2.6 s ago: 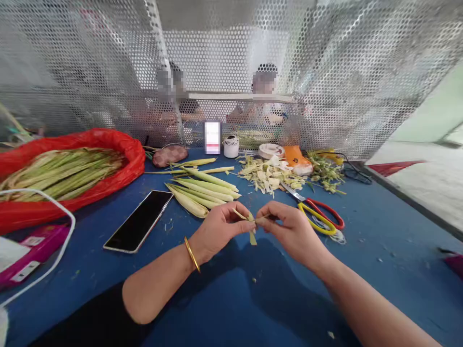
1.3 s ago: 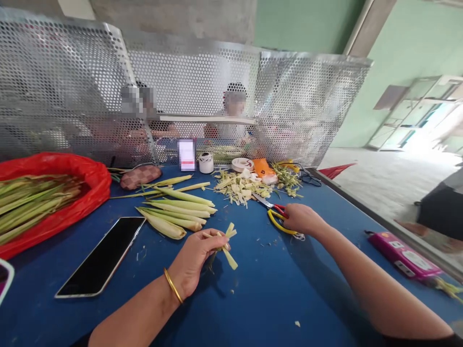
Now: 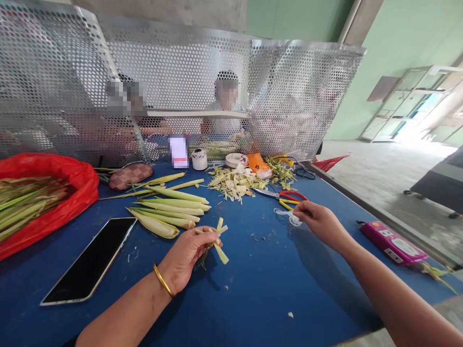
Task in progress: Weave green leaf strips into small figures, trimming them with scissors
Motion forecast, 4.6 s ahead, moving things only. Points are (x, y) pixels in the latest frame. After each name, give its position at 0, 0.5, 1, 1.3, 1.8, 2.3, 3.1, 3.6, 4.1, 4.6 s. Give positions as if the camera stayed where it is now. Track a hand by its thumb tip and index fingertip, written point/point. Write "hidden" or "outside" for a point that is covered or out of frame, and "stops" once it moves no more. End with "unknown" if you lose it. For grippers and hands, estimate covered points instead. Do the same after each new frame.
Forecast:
woven green leaf figure: (216, 241) (222, 235) (224, 233) (218, 226) (211, 222) (209, 223) (227, 236) (221, 235) (217, 229) (217, 272)
tangled white string: (293, 218) (272, 219) (233, 224) (237, 216) (217, 229) (231, 221) (241, 219) (236, 221) (229, 226) (217, 230)
left hand: (221, 235)/(217, 239) (227, 227)/(221, 230) (231, 227)/(224, 229) (221, 219)/(218, 221) (212, 216)/(214, 215) (216, 215)/(212, 219) (237, 237)/(231, 236) (229, 234)/(226, 234) (225, 223)/(220, 224) (217, 257)/(216, 254)
right hand: (295, 214)/(296, 219) (273, 203)/(278, 208) (240, 209)/(241, 207) (263, 190)/(264, 190) (249, 212)/(248, 210) (242, 211)/(246, 220) (261, 193)/(263, 202) (268, 184)/(271, 195) (291, 172)/(290, 180) (233, 258)/(233, 273)

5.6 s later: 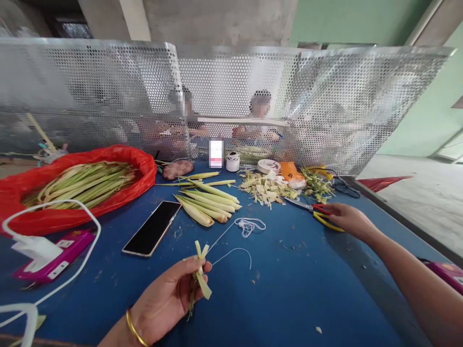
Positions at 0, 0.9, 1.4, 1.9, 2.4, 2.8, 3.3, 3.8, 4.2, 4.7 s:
woven green leaf figure: (200, 271) (201, 274) (200, 274) (200, 274) (224, 271) (257, 241) (261, 241) (258, 240) (251, 234) (256, 242)
scissors with red and yellow handles: (317, 211) (316, 218) (273, 274) (254, 258) (310, 231) (319, 227) stops
short piece of white string: hidden hidden hidden (220, 257) (241, 254) hidden hidden hidden hidden hidden
left hand: (202, 263)/(201, 259) (203, 265)/(202, 263) (204, 264)/(203, 263) (205, 266)/(202, 265) (230, 260)/(226, 261) (266, 235)/(263, 237) (269, 235)/(267, 242) (262, 232)/(262, 238) (250, 227)/(254, 229) (255, 233)/(259, 236)
right hand: (328, 217)/(319, 209) (324, 219)/(311, 203) (270, 279)/(261, 282) (240, 258)/(247, 268) (313, 233)/(313, 225) (260, 231)/(255, 225) (261, 226)/(266, 237) (261, 226)/(256, 223) (258, 230)/(260, 241) (249, 243)/(248, 249)

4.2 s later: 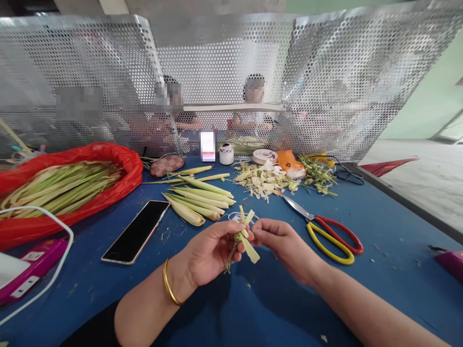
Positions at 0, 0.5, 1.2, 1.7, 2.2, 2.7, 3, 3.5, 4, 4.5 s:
woven green leaf figure: (243, 235) (248, 245) (241, 231) (241, 231) (246, 240) (246, 237) (238, 227) (252, 247) (243, 234) (238, 230)
tangled white string: (237, 217) (237, 217) (249, 219) (244, 219) stops
short piece of white string: hidden hidden hidden hidden hidden (255, 232) (266, 216) (266, 218) (265, 221) (273, 211)
left hand: (242, 227)/(246, 229) (247, 234)/(251, 237) (241, 224)/(243, 226) (242, 224)/(244, 228) (249, 232)/(250, 239) (250, 229)/(250, 234) (244, 221)/(243, 225) (258, 244)/(258, 245) (248, 228)/(247, 231) (243, 221)/(239, 223)
right hand: (250, 230)/(254, 242) (240, 247)/(240, 252) (282, 202)/(284, 209) (287, 207)/(292, 205) (249, 234)/(251, 245) (256, 227)/(258, 238) (270, 214)/(270, 223) (260, 235)/(261, 247) (268, 217)/(271, 226) (281, 208)/(282, 216)

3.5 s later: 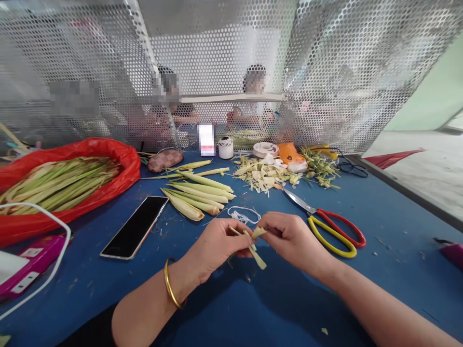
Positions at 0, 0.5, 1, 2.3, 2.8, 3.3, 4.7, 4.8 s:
woven green leaf figure: (252, 242) (242, 228) (237, 225) (254, 249) (258, 243) (244, 229) (258, 246) (260, 243)
short piece of white string: (265, 213) (265, 216) (272, 205) hidden hidden hidden (288, 272) (290, 271)
left hand: (258, 239)/(257, 239) (247, 223)/(246, 226) (241, 216)/(238, 217) (267, 250)/(260, 245) (262, 245)/(263, 233) (252, 224)/(248, 222) (255, 242)/(268, 243) (256, 241)/(263, 243)
right hand: (259, 229)/(260, 242) (267, 211)/(270, 221) (281, 201)/(282, 210) (261, 231)/(264, 241) (253, 229)/(264, 239) (255, 228)/(266, 241) (250, 226)/(260, 240) (249, 229)/(259, 241)

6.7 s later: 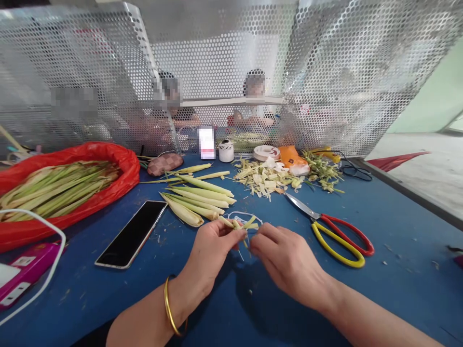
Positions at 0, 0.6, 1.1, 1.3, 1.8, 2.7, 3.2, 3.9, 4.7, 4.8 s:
woven green leaf figure: (243, 229) (254, 248) (260, 252) (247, 233) (244, 234) (259, 255) (258, 244) (245, 231) (254, 238) (254, 242)
short piece of white string: (241, 253) (259, 246) (250, 251) (246, 253) (244, 249) (263, 245) hidden hidden hidden hidden
left hand: (250, 230)/(246, 229) (263, 258)/(257, 248) (263, 256)/(265, 255) (254, 235)/(252, 233) (250, 232)/(248, 239) (273, 268)/(262, 255) (265, 246)/(261, 248) (256, 231)/(250, 236) (253, 225)/(259, 233) (256, 227)/(263, 236)
right hand: (256, 244)/(254, 257) (262, 234)/(263, 244) (253, 236)/(260, 249) (253, 234)/(262, 246) (259, 241)/(257, 254) (264, 231)/(265, 241) (252, 236)/(258, 248) (257, 248)/(256, 263) (255, 232)/(253, 233) (255, 232)/(255, 236)

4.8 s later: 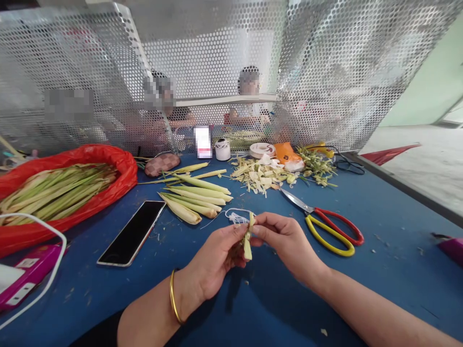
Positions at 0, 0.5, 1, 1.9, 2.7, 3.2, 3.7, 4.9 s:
woven green leaf figure: (248, 236) (253, 258) (251, 267) (251, 265) (250, 264) (251, 265) (251, 263) (249, 259)
short piece of white string: hidden (258, 276) (263, 280) (249, 243) (247, 246) (248, 239) (250, 245) (251, 247)
left hand: (250, 222)/(258, 231) (239, 217)/(241, 222) (252, 263)/(253, 264) (249, 242)/(246, 250) (253, 244)/(251, 248) (256, 243)/(255, 252) (254, 239)/(251, 245) (251, 248)/(250, 245)
right hand: (248, 227)/(250, 231) (247, 240)/(259, 248) (250, 245)/(251, 253) (254, 248)/(248, 246) (246, 245)/(252, 253) (248, 232)/(247, 231) (251, 244)/(256, 248) (256, 239)/(248, 238)

